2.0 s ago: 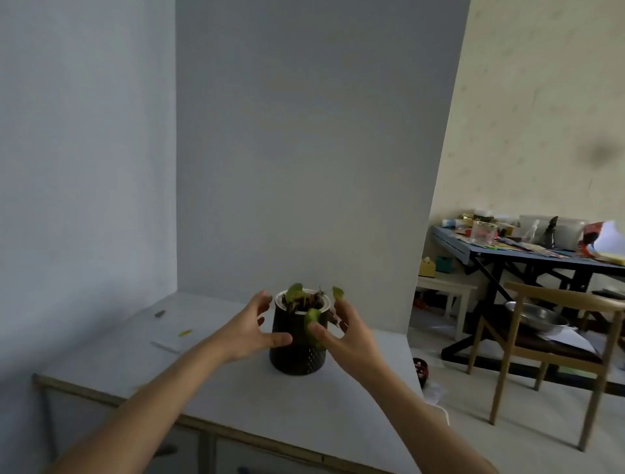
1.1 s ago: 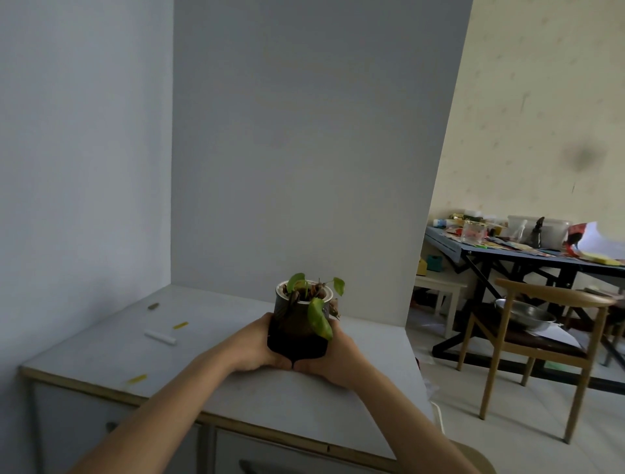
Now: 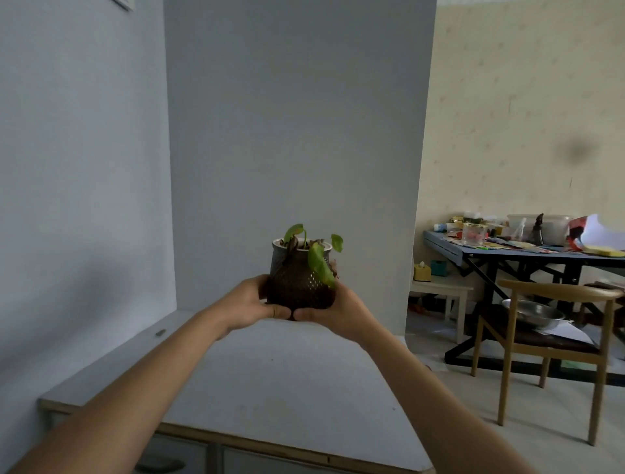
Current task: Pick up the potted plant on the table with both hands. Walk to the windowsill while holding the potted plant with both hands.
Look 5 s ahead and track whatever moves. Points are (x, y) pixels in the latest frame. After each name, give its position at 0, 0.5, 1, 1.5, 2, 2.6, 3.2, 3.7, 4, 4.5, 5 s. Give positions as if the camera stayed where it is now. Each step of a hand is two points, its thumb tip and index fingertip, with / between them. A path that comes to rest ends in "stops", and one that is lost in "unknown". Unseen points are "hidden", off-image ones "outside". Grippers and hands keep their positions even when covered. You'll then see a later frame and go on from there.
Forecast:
small plant in a dark brown pot: (301, 277) (312, 156) outside outside outside outside outside outside outside outside outside
left hand: (286, 315)/(285, 288) (300, 188)/(295, 170) outside outside outside outside outside outside outside outside outside
right hand: (294, 316)/(308, 284) (310, 180)/(322, 164) outside outside outside outside outside outside outside outside outside

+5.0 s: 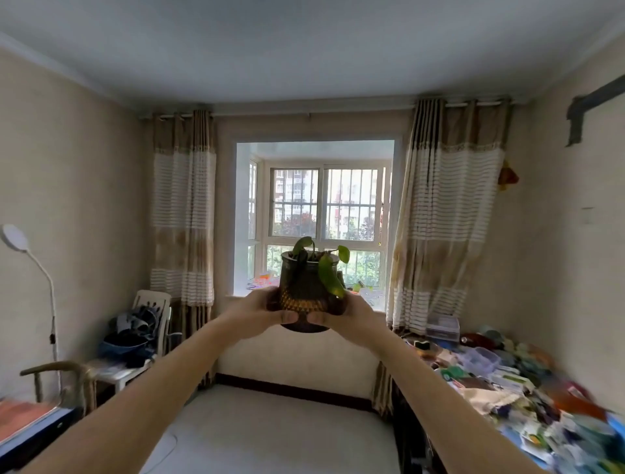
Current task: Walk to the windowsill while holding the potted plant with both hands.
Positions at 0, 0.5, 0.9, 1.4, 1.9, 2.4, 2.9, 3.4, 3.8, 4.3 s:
small plant in a dark brown pot: (310, 291) (321, 265) (312, 256) (307, 250) (312, 246) (313, 244) (319, 243) stops
left hand: (293, 318)/(293, 299) (313, 280)/(312, 270) (304, 269)/(305, 262) (300, 258)/(302, 253) (308, 251)/(309, 249) (309, 248)/(310, 247) (316, 245)/(316, 246) stops
right hand: (306, 316)/(314, 294) (320, 279)/(325, 266) (311, 267)/(316, 258) (306, 258)/(310, 252) (312, 251)/(314, 248) (313, 250)/(314, 247) (319, 248)/(321, 245) stops

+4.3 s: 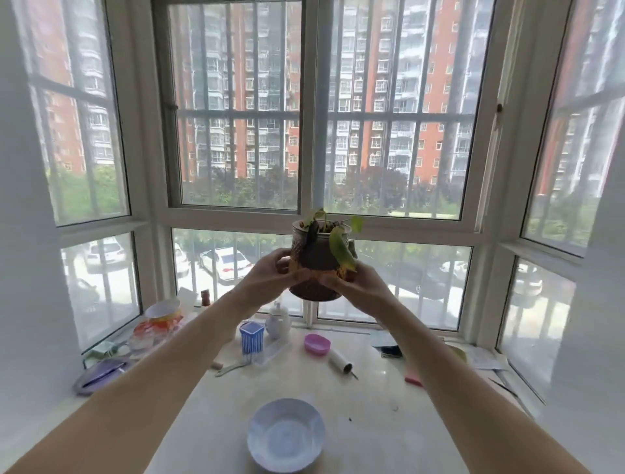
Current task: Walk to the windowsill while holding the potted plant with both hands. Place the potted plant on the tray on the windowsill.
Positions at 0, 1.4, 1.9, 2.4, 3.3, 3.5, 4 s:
small plant in a dark brown pot: (319, 261) (287, 383) (288, 410) (285, 414) (286, 423) (286, 424) (285, 428)
left hand: (310, 275)/(303, 257) (279, 393)/(280, 374) (282, 420)/(281, 403) (279, 421)/(275, 412) (278, 432)/(271, 421) (278, 432)/(277, 421) (272, 433)/(276, 419)
right hand: (320, 278)/(324, 265) (287, 398)/(292, 383) (288, 424)/(293, 407) (287, 426)/(293, 413) (285, 439)/(291, 420) (284, 436)/(293, 421) (289, 437)/(291, 436)

